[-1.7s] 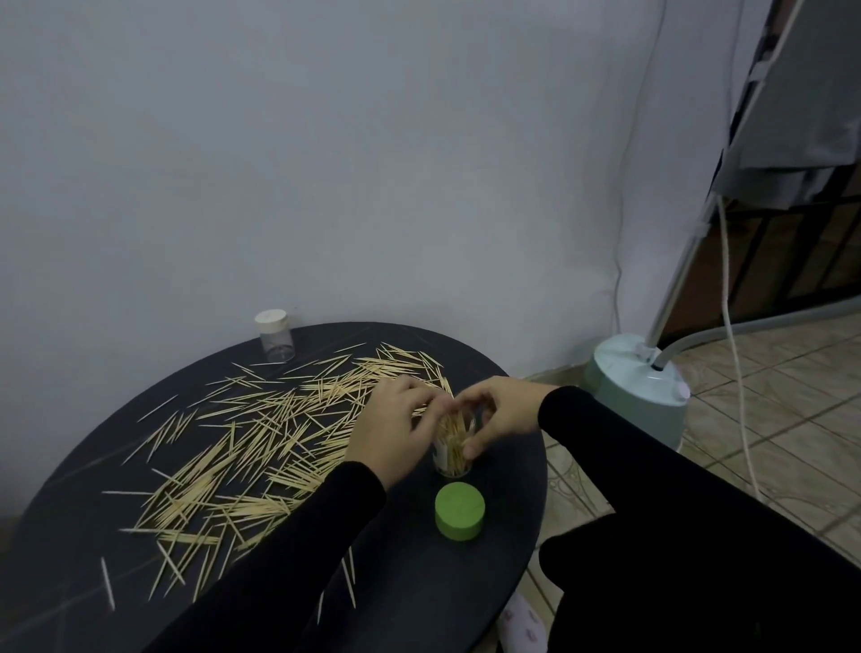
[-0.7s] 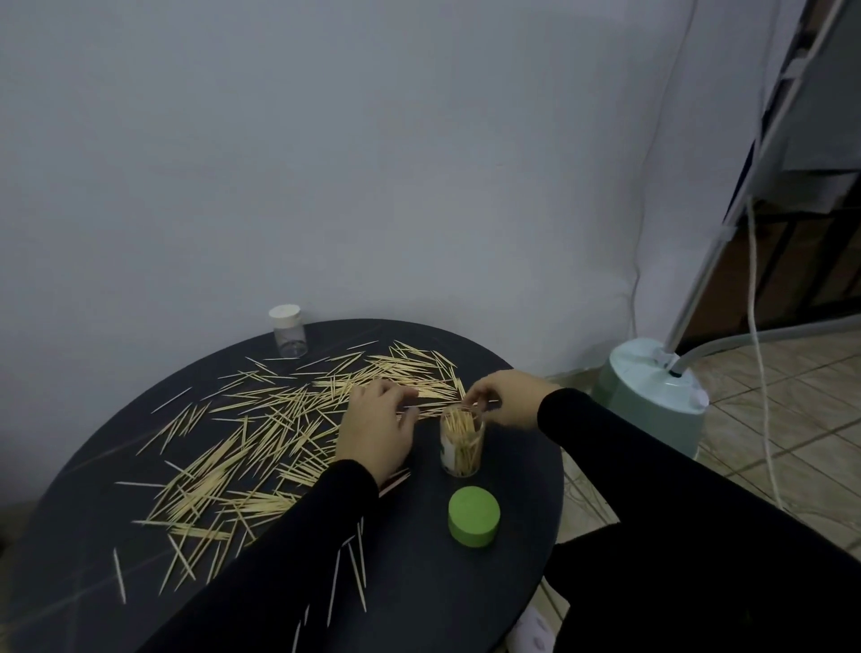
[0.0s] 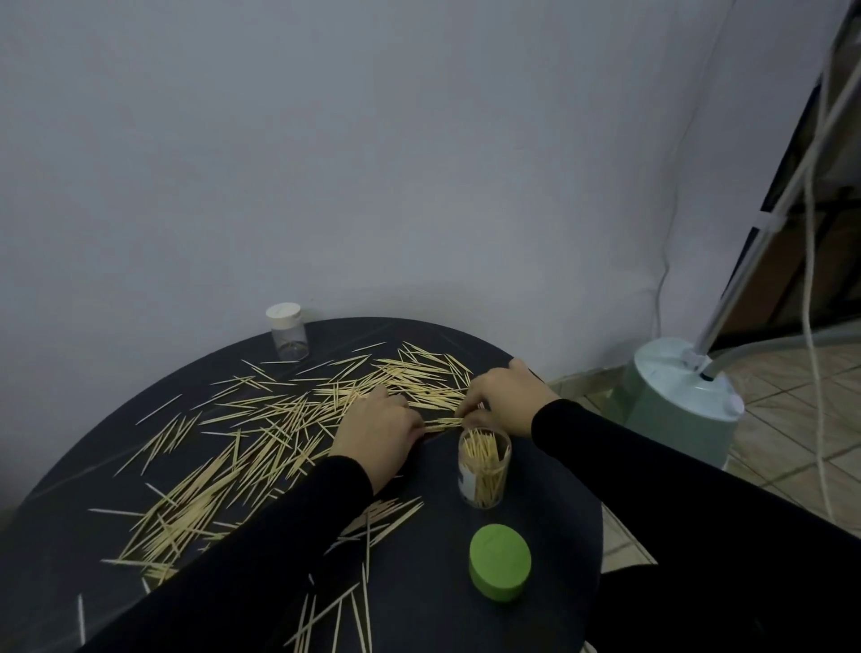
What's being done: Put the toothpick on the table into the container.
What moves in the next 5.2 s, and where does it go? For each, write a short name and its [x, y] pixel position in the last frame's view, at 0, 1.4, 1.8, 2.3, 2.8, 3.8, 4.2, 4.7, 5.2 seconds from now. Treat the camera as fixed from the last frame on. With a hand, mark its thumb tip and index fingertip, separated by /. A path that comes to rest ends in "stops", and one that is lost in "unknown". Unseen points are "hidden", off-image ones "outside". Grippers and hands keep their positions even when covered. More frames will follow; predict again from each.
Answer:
small bunch of toothpicks: hidden [444, 357] [478, 409] hidden hidden hidden hidden hidden hidden
small bunch of toothpicks: hidden [484, 370] [491, 424] hidden hidden hidden hidden hidden hidden
left hand: [431, 418]/[429, 410] [452, 369]/[452, 354] [484, 424]/[483, 383] [480, 433]/[485, 435] [449, 397]/[458, 390] [430, 416]/[432, 407] [418, 417]/[416, 409] [425, 386]/[429, 382] [466, 397]/[473, 385]
right hand: [459, 413]/[453, 409] [475, 374]/[473, 371] [488, 429]/[487, 423] [494, 474]/[471, 427] [503, 466]/[478, 433] [462, 415]/[463, 413] [458, 415]/[443, 403] [459, 412]/[457, 411] [481, 376]/[472, 376]

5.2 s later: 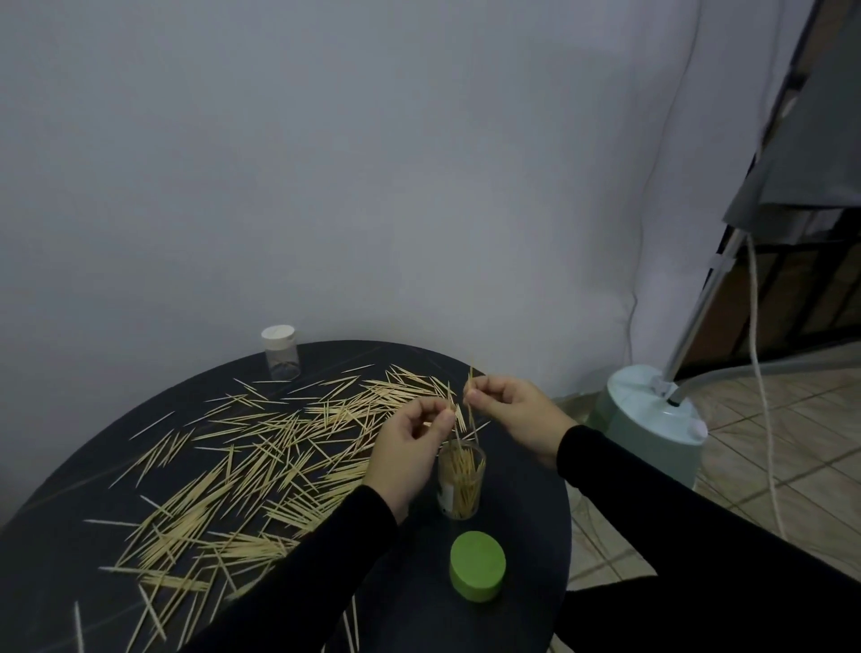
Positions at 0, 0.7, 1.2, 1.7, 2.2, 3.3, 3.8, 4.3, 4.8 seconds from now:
small bunch of toothpicks: [453, 421] [453, 447] hidden hidden hidden hidden hidden hidden hidden
small bunch of toothpicks: [471, 400] [465, 443] hidden hidden hidden hidden hidden hidden hidden
small bunch of toothpicks: hidden hidden hidden hidden hidden hidden [408, 425] [435, 391] hidden
small bunch of toothpicks: hidden hidden hidden hidden hidden hidden hidden [465, 385] [450, 418]
left hand: [450, 414]/[456, 403] [457, 426]/[463, 422] [467, 437]/[464, 440] [419, 427]/[418, 414] [410, 432]/[411, 429] [394, 438]/[392, 427] [409, 411]/[413, 401] [439, 394]/[439, 384] [469, 462]/[452, 419]
right hand: [463, 396]/[455, 395] [460, 449]/[456, 441] [461, 478]/[449, 441] [479, 463]/[455, 428] [472, 422]/[466, 418] [439, 433]/[437, 433] [451, 428]/[450, 426] [461, 388]/[454, 396] [446, 427]/[438, 428]

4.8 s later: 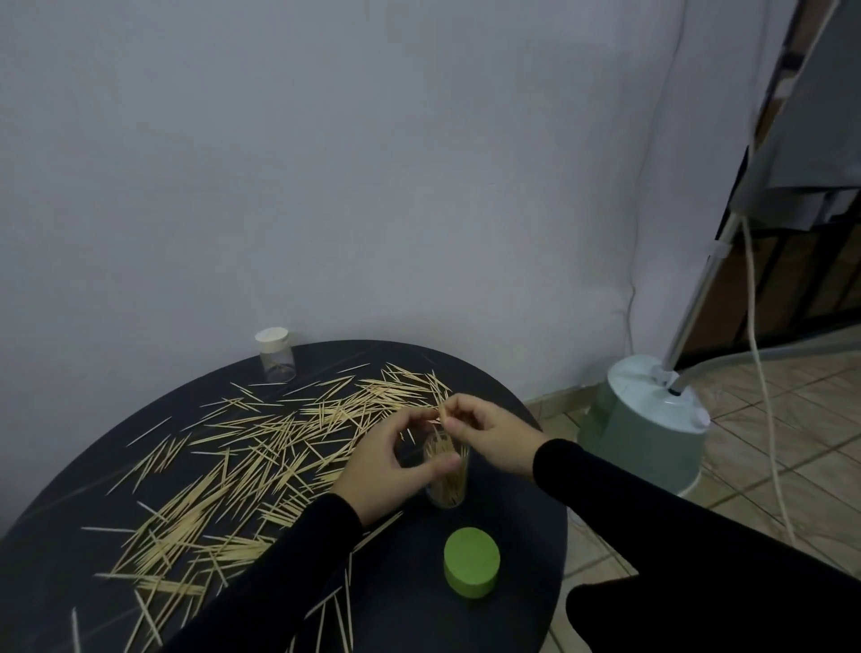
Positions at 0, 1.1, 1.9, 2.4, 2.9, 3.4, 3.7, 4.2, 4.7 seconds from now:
clear open toothpick container: [447, 471] [431, 462] stops
small bunch of toothpicks: [441, 415] [423, 437] hidden hidden hidden hidden hidden hidden hidden
left hand: [460, 459]/[444, 416] [438, 469]/[430, 427] [393, 437]/[413, 410] [384, 421]/[410, 393] [380, 419]/[396, 404] [379, 422]/[382, 410] [373, 417]/[377, 408] [374, 400]/[377, 396] [394, 375]/[403, 366]
right hand: [439, 424]/[430, 425] [414, 426]/[418, 419] [465, 421]/[435, 397] [432, 410]/[420, 394] [407, 424]/[408, 402] [407, 423]/[406, 419] [411, 420]/[412, 416] [422, 399]/[420, 401] [412, 403]/[410, 403]

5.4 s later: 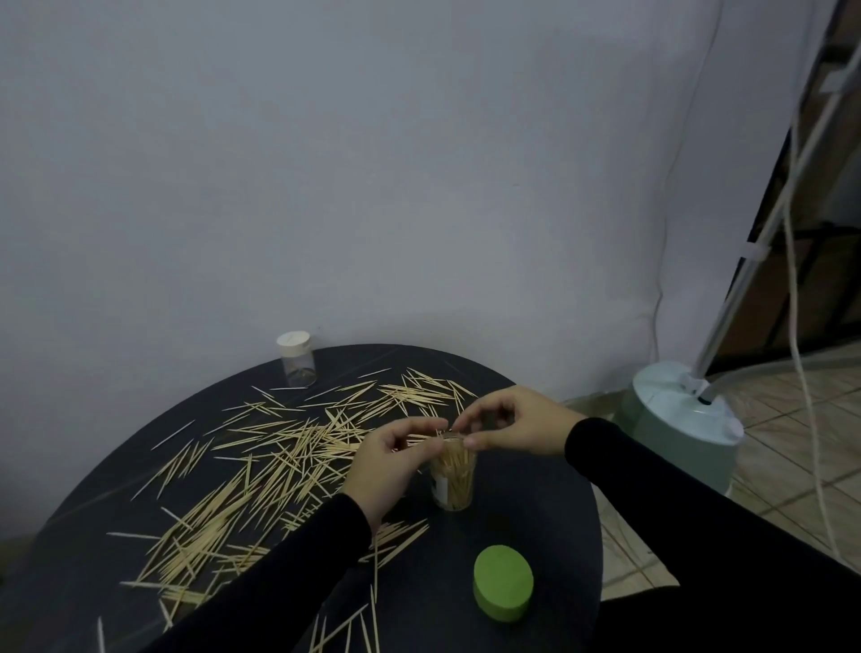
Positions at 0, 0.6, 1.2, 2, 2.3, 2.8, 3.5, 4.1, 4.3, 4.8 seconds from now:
small bunch of toothpicks: hidden hidden hidden hidden hidden hidden hidden [405, 393] [418, 383] [442, 427]
small bunch of toothpicks: hidden hidden hidden [450, 394] [457, 403] [445, 428] [438, 424] [455, 389] [453, 394] [460, 449]
left hand: [441, 440]/[450, 423] [459, 456]/[468, 424] [410, 405]/[421, 382] [441, 381]/[444, 377] [437, 402]/[439, 394] [421, 418]/[431, 407] [404, 422]/[407, 412] [408, 381]/[410, 376] [416, 371]/[421, 365] [443, 418]/[445, 404]
right hand: [458, 441]/[449, 428] [457, 478]/[444, 440] [471, 405]/[470, 389] [457, 385]/[455, 387] [452, 405]/[461, 397] [453, 422]/[452, 417] [442, 413]/[442, 416] [447, 388]/[447, 385] [446, 396]/[446, 392] [457, 445]/[452, 439]

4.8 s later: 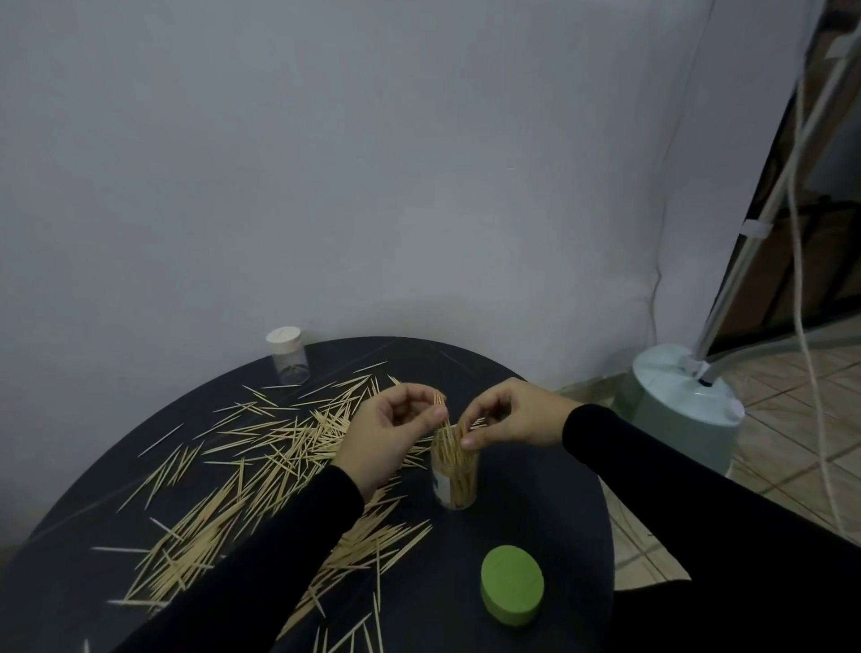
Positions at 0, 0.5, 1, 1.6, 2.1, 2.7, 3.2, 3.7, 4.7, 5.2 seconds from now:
small bunch of toothpicks: [443, 423] [447, 448] hidden hidden hidden hidden hidden hidden hidden hidden
small bunch of toothpicks: hidden hidden hidden hidden hidden hidden [419, 382] [442, 428] hidden hidden
small bunch of toothpicks: hidden hidden hidden hidden hidden hidden [457, 383] [457, 428] hidden hidden
left hand: [443, 413]/[444, 399] [459, 431]/[462, 424] [442, 445]/[458, 417] [420, 444]/[426, 415] [426, 433]/[428, 418] [416, 421]/[418, 416] [419, 371]/[425, 367] [444, 428]/[446, 423] [448, 462]/[458, 429] [397, 448]/[400, 419]
right hand: [458, 442]/[453, 435] [459, 467]/[442, 428] [459, 466]/[442, 431] [477, 441]/[456, 431] [450, 419]/[450, 421] [453, 417]/[450, 415] [448, 378]/[445, 377] [452, 429]/[449, 427] [471, 479]/[447, 435] [451, 426]/[439, 409]

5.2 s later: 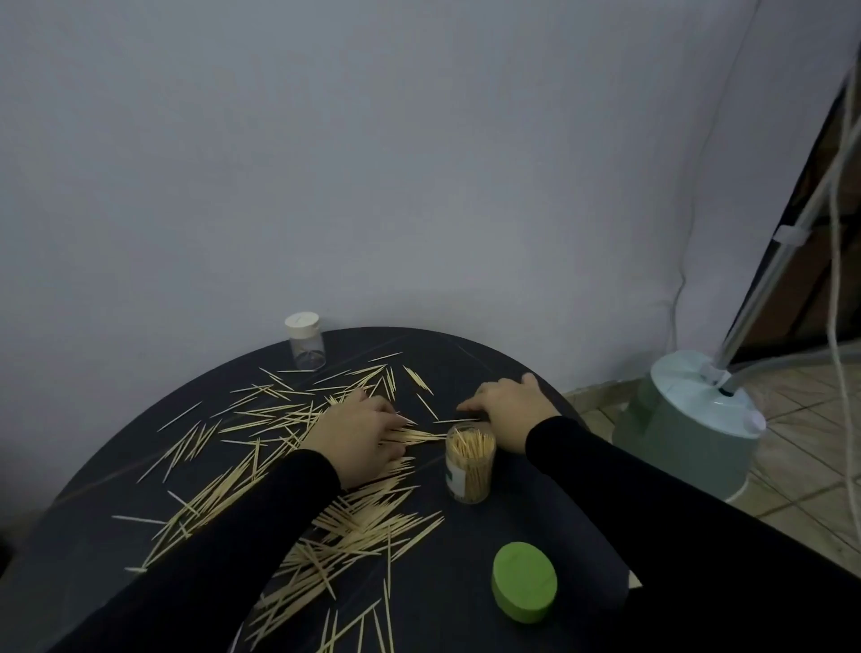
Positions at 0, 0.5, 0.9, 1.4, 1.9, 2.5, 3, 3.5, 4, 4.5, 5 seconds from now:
small bunch of toothpicks: hidden hidden hidden hidden [422, 385] [466, 426] hidden hidden hidden hidden hidden
small bunch of toothpicks: hidden hidden hidden hidden [445, 372] [478, 427] hidden hidden hidden hidden hidden
left hand: [411, 438]/[415, 410] [411, 422]/[418, 411] [409, 410]/[410, 401] [416, 402]/[416, 398] [426, 372]/[433, 369] [463, 411]/[471, 405] [472, 436]/[474, 387] [485, 448]/[481, 397] [447, 408]/[454, 398] [390, 426]/[389, 406] [390, 417]/[390, 411]
right hand: [466, 420]/[455, 402] [453, 417]/[453, 413] [452, 422]/[455, 408] [453, 424]/[453, 409] [450, 372]/[447, 381] [468, 423]/[470, 419] [481, 448]/[472, 419] [477, 461]/[469, 425] [488, 447]/[468, 423] [452, 410]/[449, 413] [403, 424]/[408, 405]

